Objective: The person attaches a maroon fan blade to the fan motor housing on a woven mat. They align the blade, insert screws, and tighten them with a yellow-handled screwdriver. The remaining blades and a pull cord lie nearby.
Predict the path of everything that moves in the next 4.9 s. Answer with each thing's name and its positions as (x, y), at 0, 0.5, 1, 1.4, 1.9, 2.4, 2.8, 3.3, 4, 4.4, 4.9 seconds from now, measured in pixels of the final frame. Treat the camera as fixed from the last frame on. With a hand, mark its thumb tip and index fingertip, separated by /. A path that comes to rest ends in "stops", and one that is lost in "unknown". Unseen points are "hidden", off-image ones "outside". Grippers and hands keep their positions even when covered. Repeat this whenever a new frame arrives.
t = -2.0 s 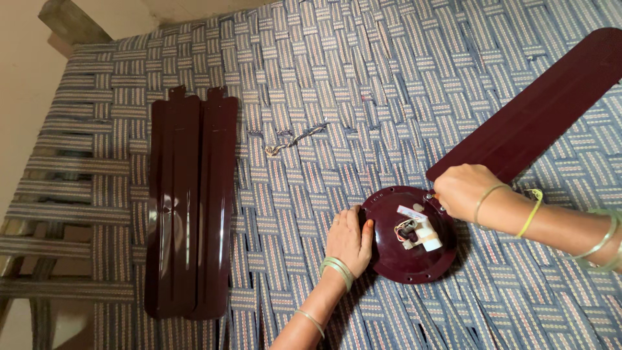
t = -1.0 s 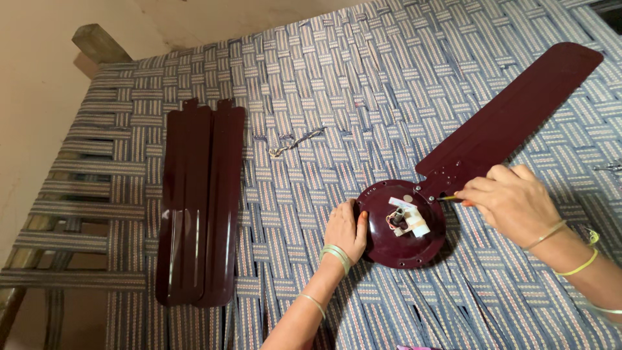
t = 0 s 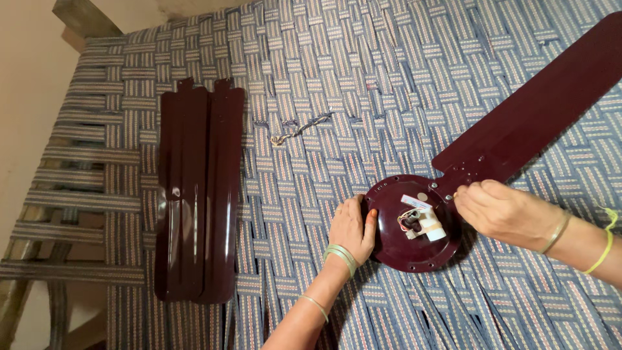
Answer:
right hand: (472, 205)/(461, 190) (476, 206)/(470, 201) (455, 194)/(470, 196) (483, 212)/(465, 199) (472, 207)/(466, 203) (464, 201)/(456, 198) (468, 202)/(462, 199) (481, 199)/(465, 194) (462, 202)/(464, 193) (484, 199)/(460, 190) (481, 200)/(464, 190)

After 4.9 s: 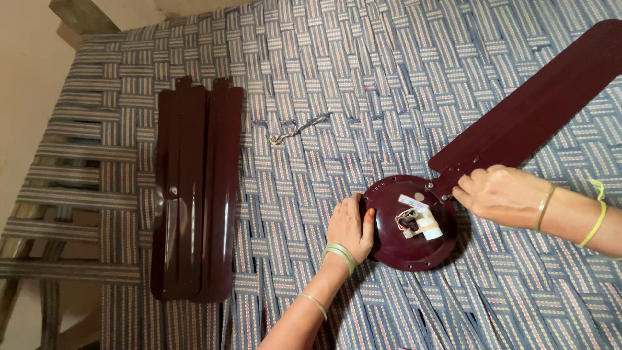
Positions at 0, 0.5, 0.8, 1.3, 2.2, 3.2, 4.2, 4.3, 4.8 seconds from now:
yellow-handled screwdriver: (452, 196) (452, 196) (452, 197) (451, 194) (453, 198) (567, 139) (617, 145) (543, 146) (462, 174)
maroon fan motor housing: (410, 222) (410, 222) (410, 222) (410, 222) (409, 226) (396, 186) (403, 188) stops
maroon fan blade: (533, 107) (533, 107) (533, 107) (533, 107) (535, 116) (544, 90) (547, 98) (548, 99) (544, 102)
left hand: (369, 210)/(358, 194) (368, 210)/(357, 193) (367, 211)/(356, 195) (365, 209)/(356, 196) (388, 287)/(376, 194) (376, 229)/(355, 188) (391, 227)/(362, 190) (393, 222)/(373, 195) (403, 236)/(403, 224)
right hand: (478, 199)/(462, 189) (466, 199)/(468, 200) (460, 194)/(462, 195) (461, 192)/(454, 201) (438, 201)/(445, 195) (560, 158)/(569, 145) (575, 161)/(573, 162) (519, 167)/(516, 165) (446, 192)/(444, 184)

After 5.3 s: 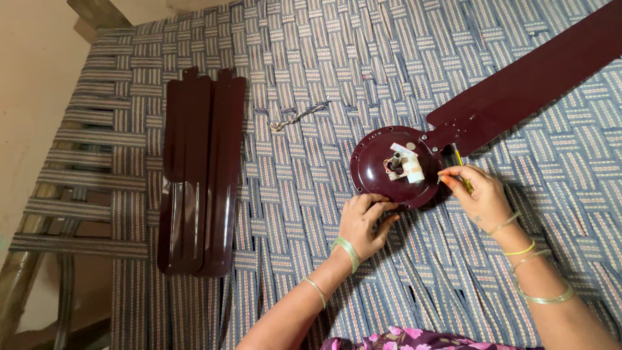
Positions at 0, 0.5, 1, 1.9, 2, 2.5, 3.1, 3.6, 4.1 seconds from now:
yellow-handled screwdriver: (461, 165) (454, 168) (451, 166) (447, 170) (445, 169) (446, 170) (490, 177) (528, 168) (472, 167)
right hand: (446, 179)/(445, 172) (444, 187)/(442, 180) (441, 187)/(440, 181) (439, 189)/(441, 184) (439, 190)/(441, 184) (440, 191)/(441, 185) (482, 183)/(482, 147) (509, 172)/(494, 160) (461, 171)/(457, 165)

